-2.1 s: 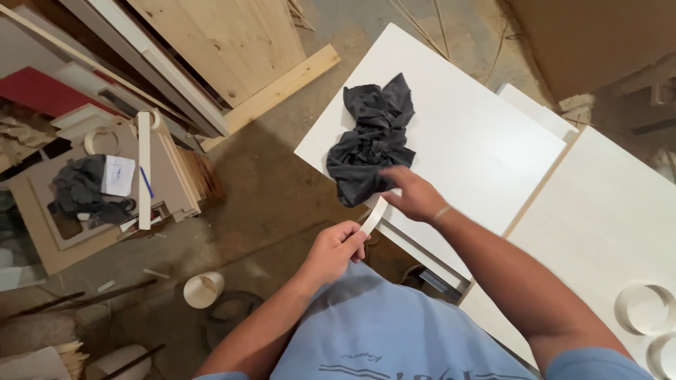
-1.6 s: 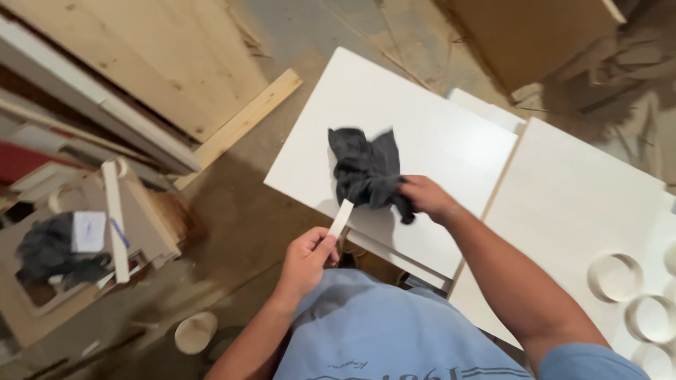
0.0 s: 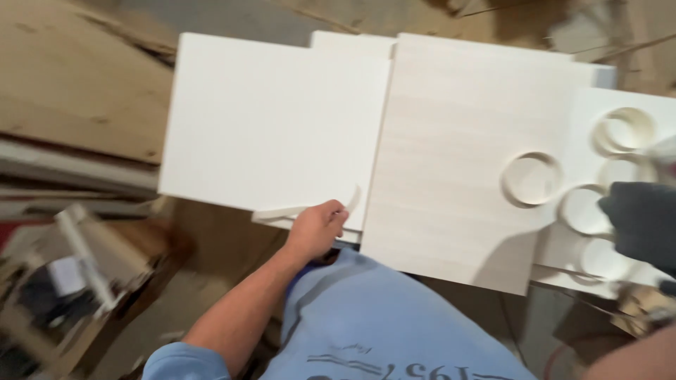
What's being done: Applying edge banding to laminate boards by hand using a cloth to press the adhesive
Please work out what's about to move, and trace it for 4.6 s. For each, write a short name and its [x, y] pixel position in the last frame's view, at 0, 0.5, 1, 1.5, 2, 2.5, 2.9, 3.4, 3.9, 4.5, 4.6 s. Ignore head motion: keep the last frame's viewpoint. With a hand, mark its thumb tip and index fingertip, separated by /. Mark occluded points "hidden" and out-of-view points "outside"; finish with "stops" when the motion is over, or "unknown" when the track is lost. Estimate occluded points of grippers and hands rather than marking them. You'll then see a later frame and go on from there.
dark grey cloth: hidden hidden hidden [467, 221] [478, 217] [484, 220] [471, 221] [438, 223] [401, 222] stops
long white edge banding strip: [317, 209] [184, 263] [408, 246] [399, 198] [393, 210] [398, 206] [387, 212] [331, 178] [318, 175] [314, 189] [312, 186]
left hand: [343, 216]/[344, 217] [180, 262]/[186, 262] [395, 253]/[391, 252] [393, 204]/[390, 207] [394, 207]/[381, 212] [392, 209]/[382, 215] [383, 215]/[379, 212] [330, 205]/[330, 197] [314, 205]/[315, 205] stops

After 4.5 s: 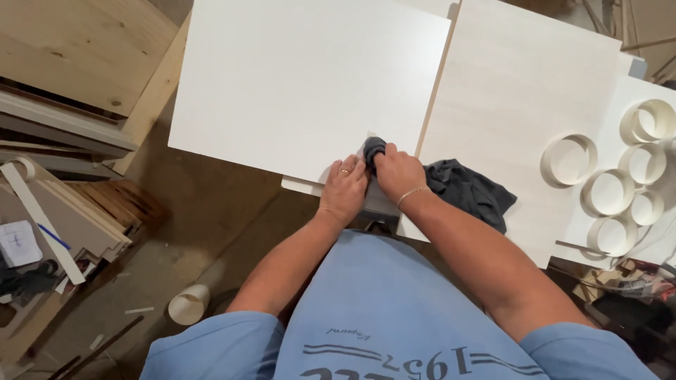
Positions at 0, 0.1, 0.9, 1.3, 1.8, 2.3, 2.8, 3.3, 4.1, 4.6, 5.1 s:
dark grey cloth: [468, 193] [468, 194] [469, 189] [467, 190] [464, 190] [465, 190] [465, 188] [443, 170] [458, 184] [474, 177] [506, 202]
long white edge banding strip: [365, 156] [363, 153] [369, 133] [370, 136] [369, 135] [370, 135] [363, 153] [371, 145] stops
left hand: [365, 178]/[366, 175] [364, 178]/[365, 175] [362, 180]/[363, 173] [363, 177]/[364, 170] [362, 181]/[364, 174] [362, 181]/[363, 174] [362, 180]/[363, 172] [369, 184]/[371, 163] stops
right hand: [382, 165]/[384, 167] [381, 161]/[384, 164] [379, 164]/[382, 167] [378, 163]/[381, 166] [376, 165]/[379, 167] [378, 161]/[380, 163] [375, 156]/[377, 158] [466, 132]/[445, 133] [503, 163]/[509, 165] [555, 128]/[549, 127] [589, 202]/[582, 198]

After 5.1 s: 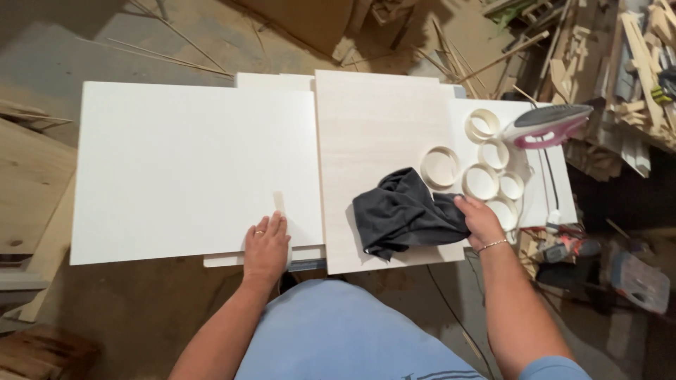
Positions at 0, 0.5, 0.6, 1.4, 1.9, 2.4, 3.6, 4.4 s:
dark grey cloth: [404, 216] [414, 233] [412, 233] [398, 227] [401, 217] [379, 214] [366, 210] [367, 213]
left hand: [289, 238]/[284, 220] [289, 237]/[284, 220] [288, 238]/[283, 220] [285, 238]/[280, 221] [286, 239]/[282, 221] [287, 239]/[282, 221] [279, 237]/[279, 233] [278, 237]/[279, 231]
right hand: [456, 196]/[453, 195] [464, 214]/[447, 222] [459, 218]/[448, 222] [435, 220]/[435, 216] [452, 187]/[440, 164] [322, 220]/[322, 217] [286, 205]/[287, 206] [286, 217]/[285, 215]

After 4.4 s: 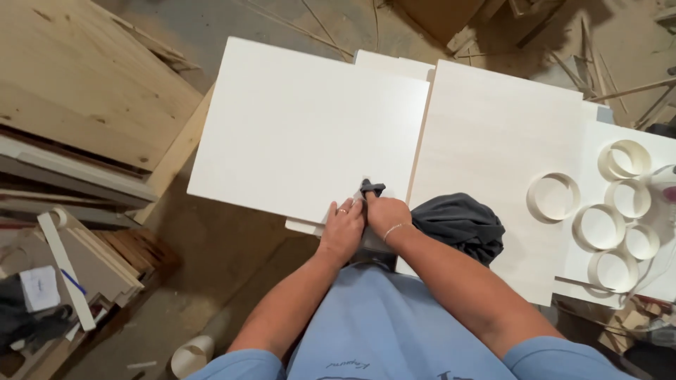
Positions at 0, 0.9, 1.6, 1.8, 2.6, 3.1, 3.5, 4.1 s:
dark grey cloth: [461, 225] [461, 232] [465, 229] [464, 228] [459, 241] [483, 235] stops
long white edge banding strip: [364, 184] [363, 203] [365, 206] [367, 186] [363, 207] [397, 251] [393, 251] [396, 243]
left hand: [360, 222]/[362, 217] [361, 224]/[364, 214] [364, 225]/[367, 216] [364, 225]/[365, 213] [368, 234]/[370, 214] [388, 269]/[393, 258] [383, 270]/[386, 260] [387, 263]/[387, 274]
right hand: [373, 205]/[372, 202] [376, 206]/[374, 203] [383, 201]/[380, 200] [380, 207]/[379, 208] [462, 194]/[470, 194] [400, 232]/[393, 240] [404, 222]/[398, 232] [421, 215]/[402, 208]

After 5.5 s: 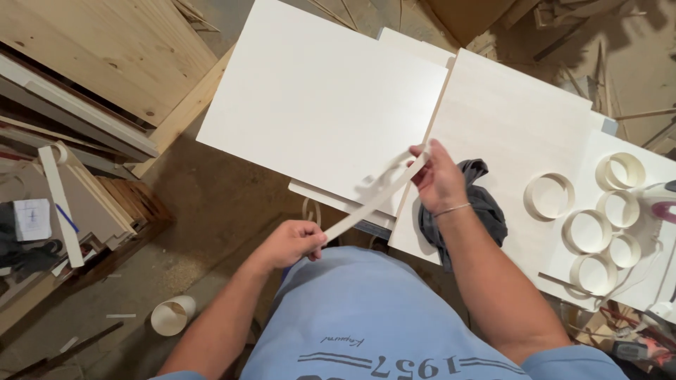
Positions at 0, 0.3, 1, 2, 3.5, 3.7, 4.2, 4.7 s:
dark grey cloth: [477, 216] [477, 216] [477, 216] [450, 213] [439, 214] [440, 205] [434, 196] [443, 193]
long white edge banding strip: [372, 206] [373, 204] [376, 150] [358, 132] [357, 132] [358, 131] [364, 119] [361, 114]
left hand: [325, 239]/[325, 245] [335, 243]/[335, 245] [359, 183]/[356, 178] [362, 181]/[358, 174] [357, 180]/[359, 172] [358, 177]/[359, 173] [358, 180]/[357, 156] [357, 179]/[354, 150]
right hand: [438, 145]/[421, 144] [398, 141]/[396, 125] [360, 168]/[361, 132] [461, 157]/[468, 165] [480, 181]/[470, 169] [499, 170]/[457, 169] [449, 169]/[423, 182] [376, 209]/[372, 193]

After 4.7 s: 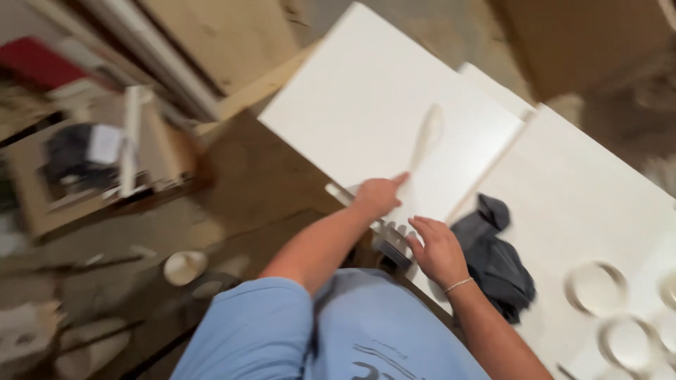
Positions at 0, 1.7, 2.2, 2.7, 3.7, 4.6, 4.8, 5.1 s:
long white edge banding strip: [425, 142] hidden hidden hidden [406, 150] [416, 139] [414, 145] [410, 155]
larger dark grey cloth: [74, 156] [51, 136] [29, 132] outside [527, 266] [502, 225] [502, 225] [511, 239]
left hand: [399, 203]/[405, 174] [95, 151]/[90, 154] [11, 137]/[6, 138] outside [507, 239]/[511, 231] [391, 200]/[397, 174] [392, 197]/[397, 168] [392, 199]/[407, 165]

